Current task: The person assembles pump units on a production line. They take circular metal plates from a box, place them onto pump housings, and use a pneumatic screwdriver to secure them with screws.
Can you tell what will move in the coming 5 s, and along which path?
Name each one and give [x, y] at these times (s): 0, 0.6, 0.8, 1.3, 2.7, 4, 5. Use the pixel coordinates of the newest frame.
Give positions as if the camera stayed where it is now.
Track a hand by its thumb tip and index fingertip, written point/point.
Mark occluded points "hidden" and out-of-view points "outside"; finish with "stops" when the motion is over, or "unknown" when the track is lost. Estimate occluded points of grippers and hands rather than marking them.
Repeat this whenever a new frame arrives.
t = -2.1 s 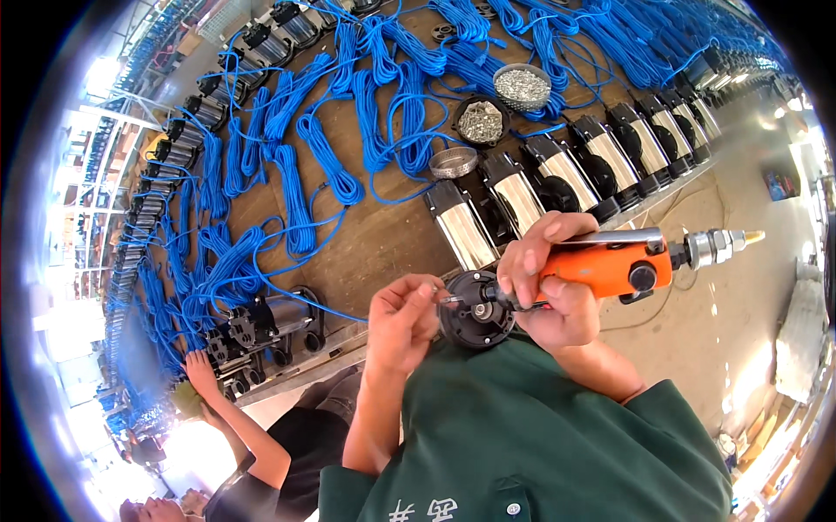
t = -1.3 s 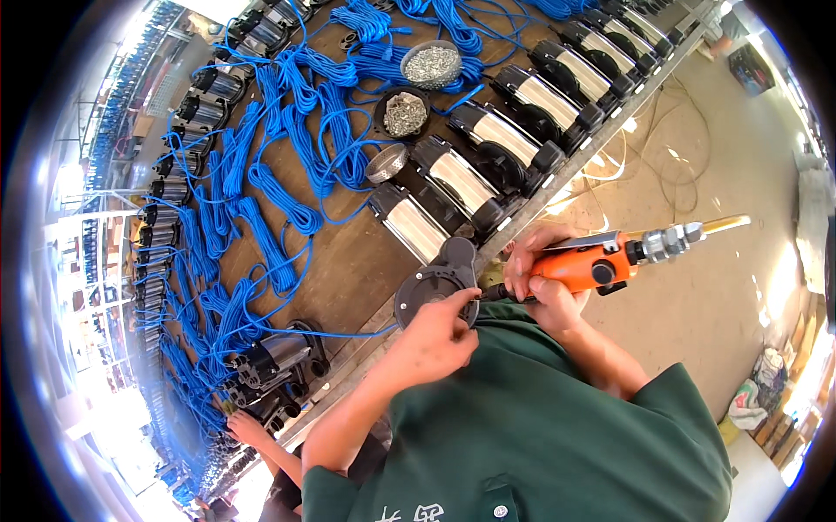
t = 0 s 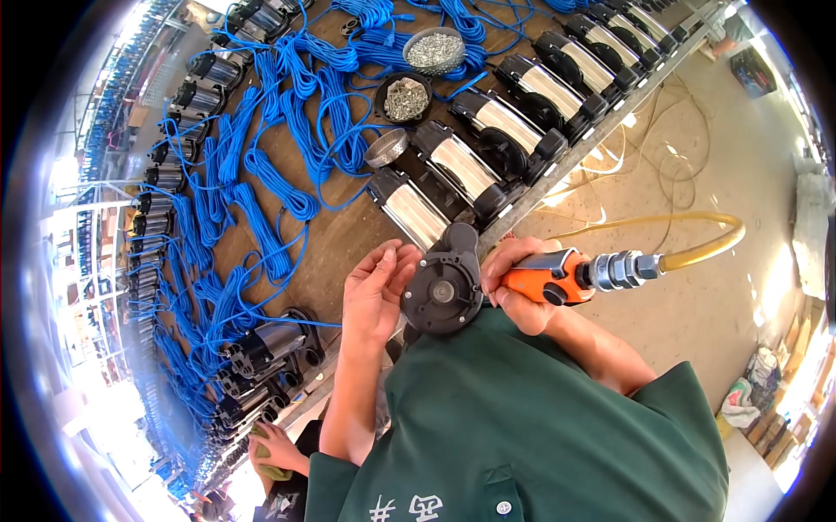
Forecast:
orange pneumatic screwdriver: [549, 279] [612, 256] [617, 249] [626, 244] [570, 244] [423, 269] [561, 226]
steel and black pump unit: [441, 290] [441, 290] [441, 290] [441, 290] [441, 290] [426, 275] [429, 278]
small silver screws: [401, 272] [438, 282] [443, 278] [451, 268] [428, 287] hidden hidden
left hand: [383, 247]/[396, 244] [420, 271]/[429, 270] [428, 267]/[436, 269] [439, 261]/[441, 272] [406, 287]/[417, 281] [413, 303]/[390, 287] [372, 189]/[360, 169]
right hand: [499, 289]/[497, 275] [558, 275]/[556, 212] [562, 271]/[563, 205] [575, 258]/[578, 198] [521, 265]/[506, 197] [394, 291]/[371, 265] [503, 244]/[500, 194]

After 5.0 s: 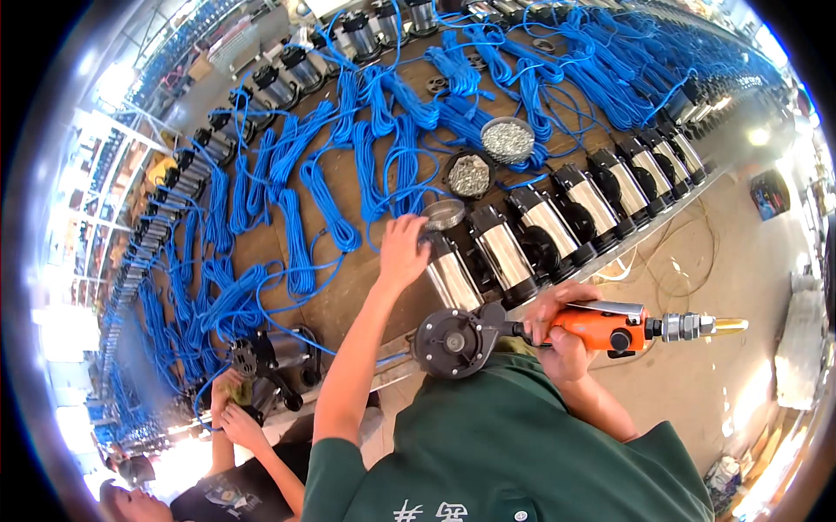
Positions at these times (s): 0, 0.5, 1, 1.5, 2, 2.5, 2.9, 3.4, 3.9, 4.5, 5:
orange pneumatic screwdriver: [597, 328] [620, 305] [601, 303] [596, 312] [589, 311] [614, 334] [630, 357] [638, 334] [640, 337] [643, 341] [651, 279]
round shiny metal cover: [444, 214] [441, 293] [457, 341] stops
small silver screws: hidden hidden hidden hidden hidden hidden hidden [454, 179] [455, 175] [454, 208] [452, 265]
left hand: [425, 248]/[422, 227] [435, 297]/[425, 271] [470, 376]/[462, 315] [479, 365]/[455, 312] [484, 364]/[451, 311] [464, 182]/[468, 175] [465, 185]/[470, 175] [448, 169]/[454, 173] [455, 170]/[456, 167] [463, 179]/[459, 179] [441, 257]/[454, 264]
right hand: [555, 331]/[562, 296] [590, 301]/[599, 278] [571, 306]/[576, 283] [565, 314]/[571, 294] [560, 316]/[566, 295] [585, 331]/[594, 312] [609, 351]/[618, 337] [615, 331]/[622, 316] unknown

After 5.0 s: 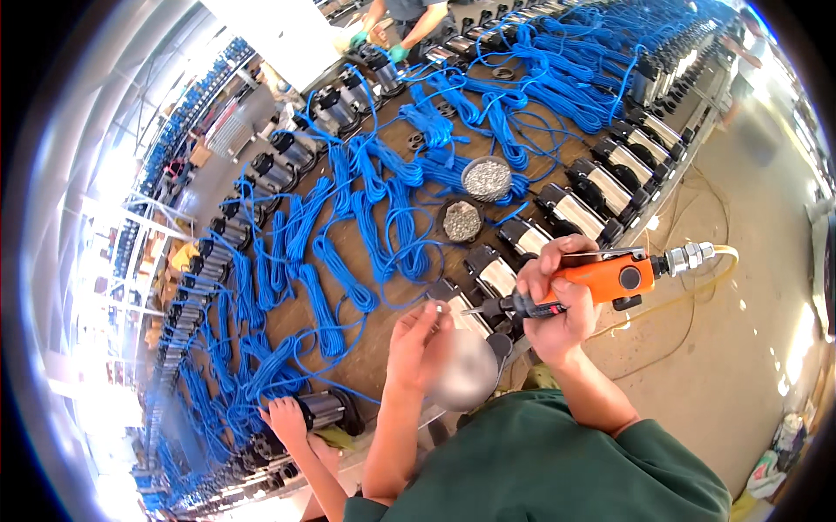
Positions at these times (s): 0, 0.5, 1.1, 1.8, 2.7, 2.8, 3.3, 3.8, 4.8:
orange pneumatic screwdriver: [604, 279] [532, 323] [525, 307] [458, 309] [456, 273] [454, 273] [454, 288] [454, 333] [427, 355]
small silver screws: [440, 309] [446, 339] hidden hidden hidden hidden hidden [395, 393] [441, 369]
left hand: [429, 304]/[443, 307] [437, 331]/[452, 334] [439, 352]/[425, 345] [458, 383]/[436, 369] [483, 396]/[439, 353] [482, 396]/[439, 353] [483, 395]/[439, 352] [385, 396]/[391, 383] [425, 360]/[446, 366]
right hand: [564, 282]/[571, 245] [529, 319]/[528, 278] [523, 324]/[525, 294] [488, 333]/[484, 307] [478, 331]/[475, 308] [478, 333]/[475, 308] [476, 334]/[471, 313] [484, 345]/[483, 310] [471, 356]/[469, 326]

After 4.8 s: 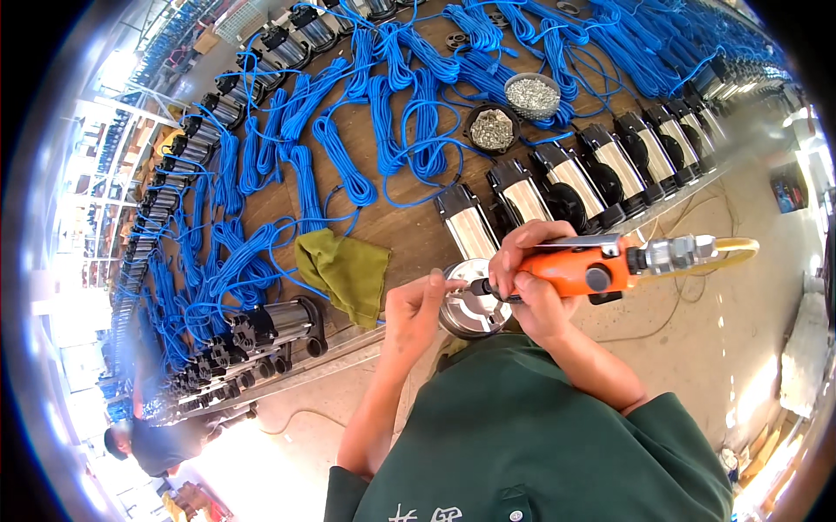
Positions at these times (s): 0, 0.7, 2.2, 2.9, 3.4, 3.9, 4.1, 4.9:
orange pneumatic screwdriver: [577, 269] [527, 268] [578, 333] [572, 320] [623, 144] [608, 153] stops
steel and black pump unit: [473, 303] [473, 303] [473, 303] [473, 303] [488, 292] [420, 294] [388, 293] [315, 289]
round shiny metal cover: [475, 299] [475, 299] [475, 299] [475, 299] [483, 294] [396, 311] [375, 359] hidden
green cloth: [344, 271] [344, 271] [354, 268] [210, 264] stops
left hand: [439, 273]/[458, 286] [385, 288]/[395, 279] [353, 276]/[342, 260] [322, 256]/[287, 218] [508, 322]/[512, 264] [431, 342]/[392, 287] [314, 466]/[262, 412] [159, 498]/[140, 451]
right hand: [518, 282]/[525, 242] [481, 281]/[476, 252] [525, 335]/[526, 321] [527, 322]/[518, 306] [610, 134]/[601, 135] [474, 272]/[448, 301] [383, 242]/[367, 254] [321, 313]/[306, 268]

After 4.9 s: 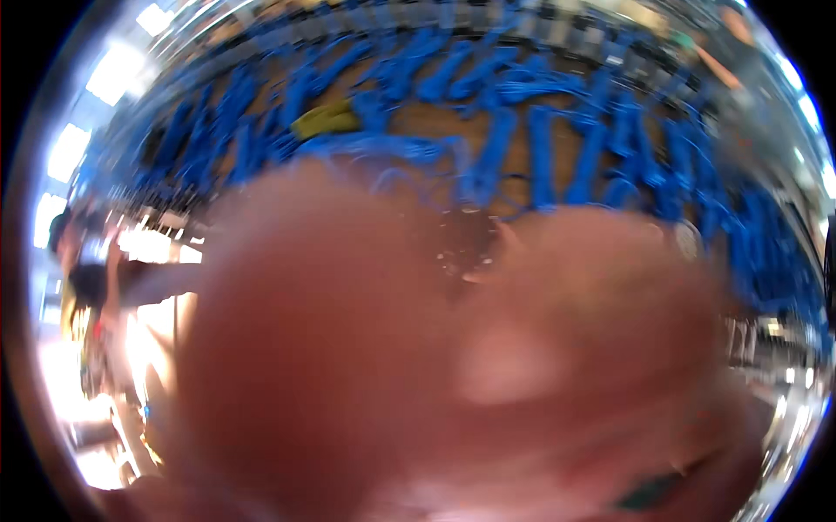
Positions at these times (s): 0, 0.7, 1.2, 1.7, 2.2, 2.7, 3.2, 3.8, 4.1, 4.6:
steel and black pump unit: [610, 304] [610, 304] [607, 303] [611, 371] [620, 356] [628, 365] [639, 365] stops
black round plate: hidden hidden hidden [630, 304] [630, 304] [635, 308] [661, 318] [670, 365] [668, 364] [658, 363]
left hand: [168, 491]/[176, 364] [706, 500]/[737, 436] [603, 406]/[613, 372] [538, 268]/[554, 278] [556, 333]/[556, 335] [624, 314]/[609, 316] [630, 327]/[627, 294] [642, 389]/[654, 362] [645, 390]/[657, 349] [638, 388]/[654, 352]
right hand: [474, 275]/[488, 224] [622, 307]/[637, 299] [586, 350]/[595, 338] [662, 376]/[653, 369] [659, 349]/[653, 349] [665, 362]/[665, 351] [665, 369]/[676, 352] [659, 367]/[665, 354] stops

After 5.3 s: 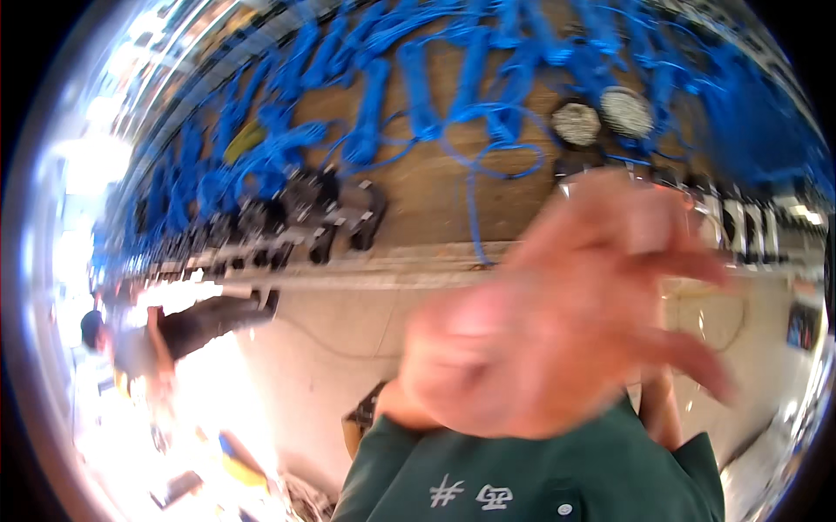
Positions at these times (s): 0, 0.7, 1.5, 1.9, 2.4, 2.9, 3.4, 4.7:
orange pneumatic screwdriver: [674, 198] [674, 198] [674, 198] [674, 198] [666, 200] [740, 232] [782, 334] [810, 383]
left hand: [456, 289]/[645, 228] [567, 479]/[727, 377] [431, 178]/[504, 128] [601, 113]/[600, 109] [613, 103]/[615, 102] [601, 85]/[611, 96] [608, 85]/[615, 95] [611, 98]/[603, 98]
right hand: [615, 273]/[621, 256] [631, 224]/[632, 215] [613, 119]/[614, 117] [654, 160]/[652, 165] [648, 185]/[648, 209] [733, 219]/[727, 200] [772, 314]/[785, 290] unknown

